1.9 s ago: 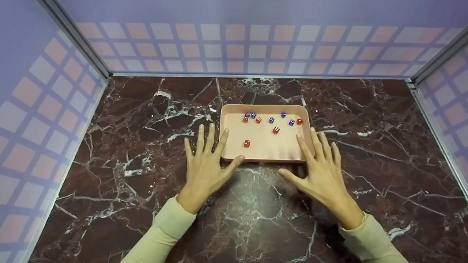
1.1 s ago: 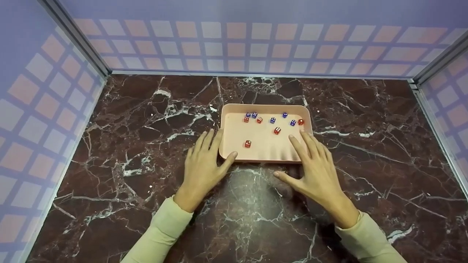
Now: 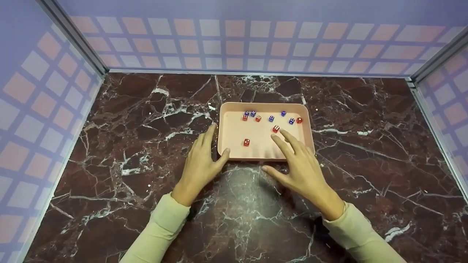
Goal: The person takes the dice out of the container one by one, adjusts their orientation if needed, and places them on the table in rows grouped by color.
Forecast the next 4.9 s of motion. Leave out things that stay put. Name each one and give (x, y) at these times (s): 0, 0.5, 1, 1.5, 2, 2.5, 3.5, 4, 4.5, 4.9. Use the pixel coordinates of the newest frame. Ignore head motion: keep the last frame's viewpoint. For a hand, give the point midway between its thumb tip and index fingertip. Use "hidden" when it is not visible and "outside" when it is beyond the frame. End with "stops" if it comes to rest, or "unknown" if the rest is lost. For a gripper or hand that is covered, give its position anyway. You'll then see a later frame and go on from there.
right hand: (265, 148) (259, 146) (253, 144) (249, 141) (245, 141) (243, 142) (242, 140) (241, 138) (244, 141) (243, 142)

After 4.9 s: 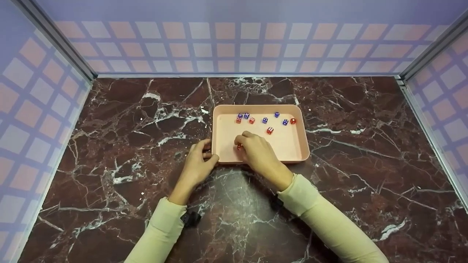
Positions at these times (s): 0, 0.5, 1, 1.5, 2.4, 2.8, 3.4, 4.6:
red translucent die: (240, 146) (240, 149) (239, 154) (233, 171) (228, 180) stops
right hand: (238, 145) (236, 145) (234, 151) (228, 168) (226, 178) (225, 180) (226, 170) (255, 142)

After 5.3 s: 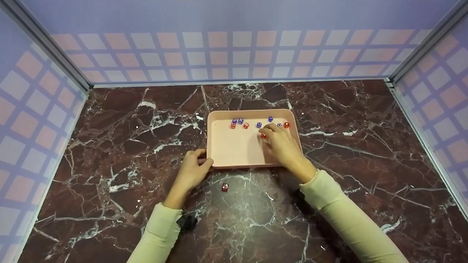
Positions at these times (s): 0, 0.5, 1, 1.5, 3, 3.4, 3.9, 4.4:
red translucent die: (263, 136) (263, 136) (266, 140) (265, 141) (254, 163) (250, 174) (247, 180) (244, 186)
right hand: (259, 133) (259, 135) (262, 140) (262, 140) (249, 162) (245, 171) (242, 180) (238, 185)

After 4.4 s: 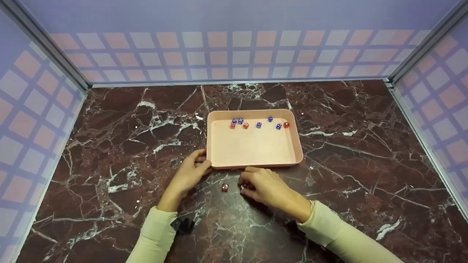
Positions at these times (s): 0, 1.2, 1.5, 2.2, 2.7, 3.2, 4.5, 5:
right hand: (238, 186) (241, 179) (245, 172) (264, 150) (276, 142) (283, 129) stops

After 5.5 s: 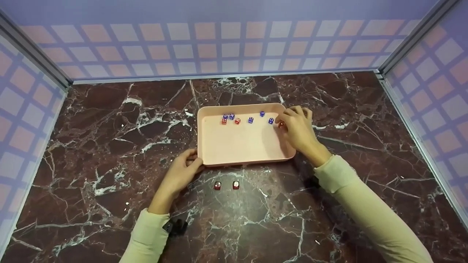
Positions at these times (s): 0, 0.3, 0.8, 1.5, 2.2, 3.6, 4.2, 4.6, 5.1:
red translucent die: (282, 124) (280, 125) (277, 131) (265, 147) (263, 159) (254, 183) stops
right hand: (277, 122) (276, 123) (272, 128) (261, 145) (257, 157) (250, 180) (246, 178) (246, 173) (249, 152)

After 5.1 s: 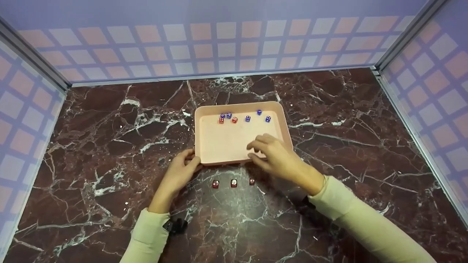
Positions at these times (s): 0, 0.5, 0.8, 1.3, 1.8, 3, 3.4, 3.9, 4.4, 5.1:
red translucent die: (235, 120) (235, 120) (235, 120) (235, 120) (235, 119) hidden (250, 140) (257, 151) (260, 165) (265, 177)
right hand: (246, 150) (244, 130) (240, 130) (233, 127) (232, 126) (243, 137) (246, 141) (252, 152) (254, 166) (260, 178)

